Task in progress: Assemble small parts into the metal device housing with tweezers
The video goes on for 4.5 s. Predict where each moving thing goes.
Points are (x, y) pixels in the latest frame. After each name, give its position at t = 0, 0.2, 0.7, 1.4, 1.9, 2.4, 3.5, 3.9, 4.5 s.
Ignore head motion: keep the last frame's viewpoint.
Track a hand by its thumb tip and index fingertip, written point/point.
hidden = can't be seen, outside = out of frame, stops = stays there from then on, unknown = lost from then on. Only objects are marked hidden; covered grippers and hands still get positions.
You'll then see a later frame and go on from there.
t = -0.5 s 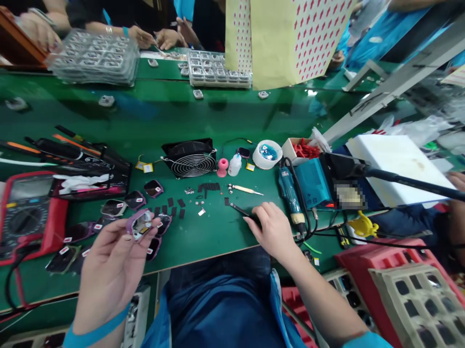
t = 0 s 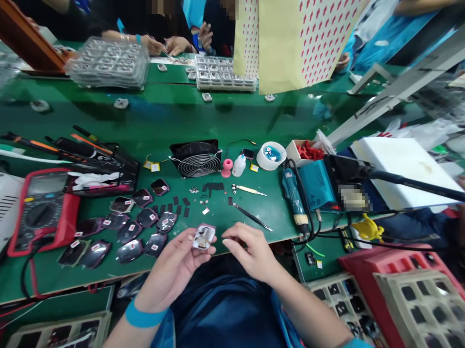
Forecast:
purple watch housing with exposed metal interior: (204, 237) (226, 251) (224, 234) (227, 233) (227, 234) (226, 235) (216, 240) stops
black tweezers: (252, 217) (252, 217) (252, 217) (249, 213) (267, 217) (269, 216) (258, 215) stops
left hand: (198, 237)/(203, 233) (222, 244)/(223, 252) (224, 243)/(224, 222) (223, 236)/(228, 228) (222, 236)/(229, 232) (223, 239)/(228, 229) (212, 246)/(203, 255) stops
right hand: (224, 242)/(220, 244) (234, 242)/(237, 255) (235, 234)/(238, 244) (251, 216)/(256, 219) (253, 220)/(251, 215) (253, 218)/(252, 219) (223, 233)/(227, 238) (221, 224)/(219, 228) (216, 219)/(217, 222)

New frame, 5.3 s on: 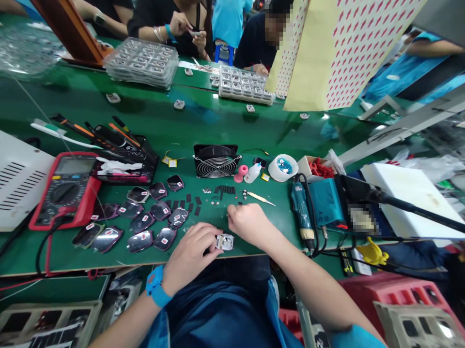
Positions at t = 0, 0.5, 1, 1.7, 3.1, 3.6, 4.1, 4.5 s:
purple watch housing with exposed metal interior: (225, 242) (228, 241) (224, 242) (242, 283) (229, 241) stops
black tweezers: (267, 222) (267, 222) (267, 222) (267, 222) (266, 220) (277, 221) (254, 238) (255, 233)
left hand: (219, 247)/(211, 253) (223, 248)/(226, 241) (219, 253)/(217, 243) (234, 294)/(235, 285) (221, 247)/(227, 242) (221, 244)/(227, 242) (223, 245)/(218, 249) (224, 245)/(222, 244)
right hand: (232, 214)/(232, 217) (228, 320)/(244, 326) unknown

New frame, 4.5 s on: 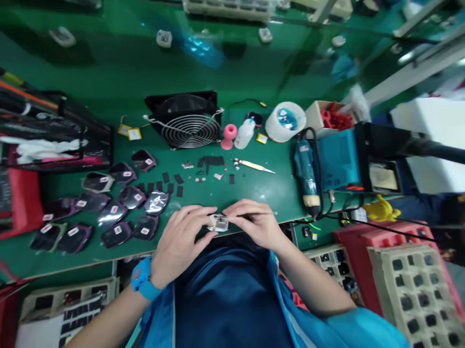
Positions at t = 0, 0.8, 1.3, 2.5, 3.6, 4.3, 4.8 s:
purple watch housing with exposed metal interior: (219, 222) (230, 248) (235, 253) (208, 226) stops
black tweezers: (246, 215) (258, 213) (258, 213) (246, 201) (231, 238) (232, 246) (252, 206)
left hand: (212, 228)/(210, 228) (224, 251)/(232, 240) (235, 263)/(230, 256) (203, 235)/(210, 229) (206, 235)/(208, 231) (206, 234)/(205, 234) (205, 233)/(193, 244)
right hand: (230, 217)/(227, 219) (245, 254)/(242, 242) (241, 260)/(244, 257) (247, 206)/(250, 209) (220, 234)/(210, 239) (219, 238)/(206, 243) (246, 207)/(255, 219)

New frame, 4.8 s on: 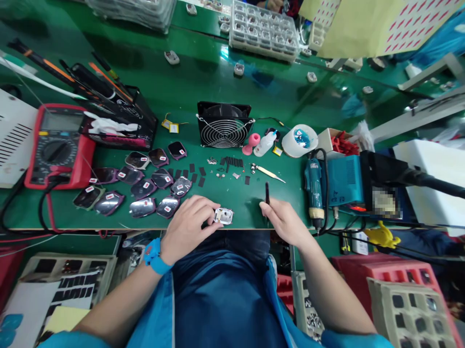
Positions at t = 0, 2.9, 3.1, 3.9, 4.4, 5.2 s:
purple watch housing with exposed metal interior: (224, 216) hidden hidden (304, 68) stops
black tweezers: (267, 201) (266, 191) (266, 191) (262, 200) (259, 198) (273, 195)
purple watch housing with stickered screen: (181, 187) (181, 187) (181, 187) (179, 188) (207, 203) (223, 215)
right hand: (260, 202)/(265, 217) (277, 55)/(276, 62) (285, 60)/(287, 61) (262, 201)/(265, 209) (260, 199)/(260, 204) (242, 213)/(240, 205)

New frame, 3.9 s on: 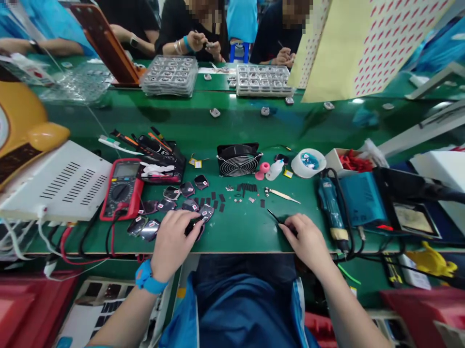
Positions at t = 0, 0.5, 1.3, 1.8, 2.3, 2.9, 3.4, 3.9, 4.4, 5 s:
black tweezers: (280, 221) (277, 220) (292, 219) stops
purple watch housing with stickered screen: (205, 213) (229, 226) (243, 237) (241, 241) (241, 243) (243, 242) (246, 248) (250, 247) (251, 246) (255, 249)
left hand: (202, 220)/(200, 217) (233, 227)/(238, 219) (257, 244)/(258, 229) (251, 244)/(245, 231) (247, 243)/(246, 233) (258, 248)/(259, 233) (259, 253)/(255, 240) (260, 252)/(253, 244) (261, 252)/(254, 236) (262, 254)/(260, 236)
right hand: (280, 223)/(285, 231) (279, 221)/(280, 225) (262, 235)/(259, 227) (272, 240)/(267, 231) (268, 237)/(264, 232) (268, 244)/(263, 239) (268, 247)/(264, 249) (268, 252)/(268, 256) (269, 254)/(269, 259) (271, 252)/(272, 262)

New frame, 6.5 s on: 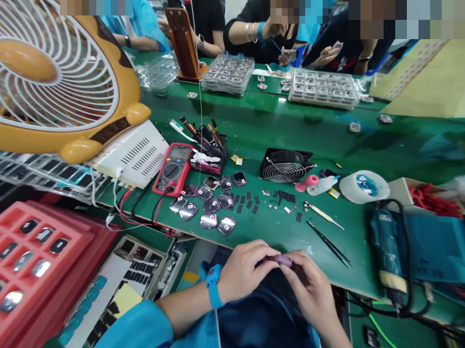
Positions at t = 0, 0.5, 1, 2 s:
purple watch housing with stickered screen: (280, 260) (293, 245) (293, 250) (298, 248)
left hand: (277, 261)/(282, 258) (209, 225)/(211, 217) (210, 225)/(210, 218) (180, 219)/(182, 213)
right hand: (283, 265)/(279, 260) (295, 248)/(292, 249) (296, 250)/(292, 237) (296, 250)/(297, 241)

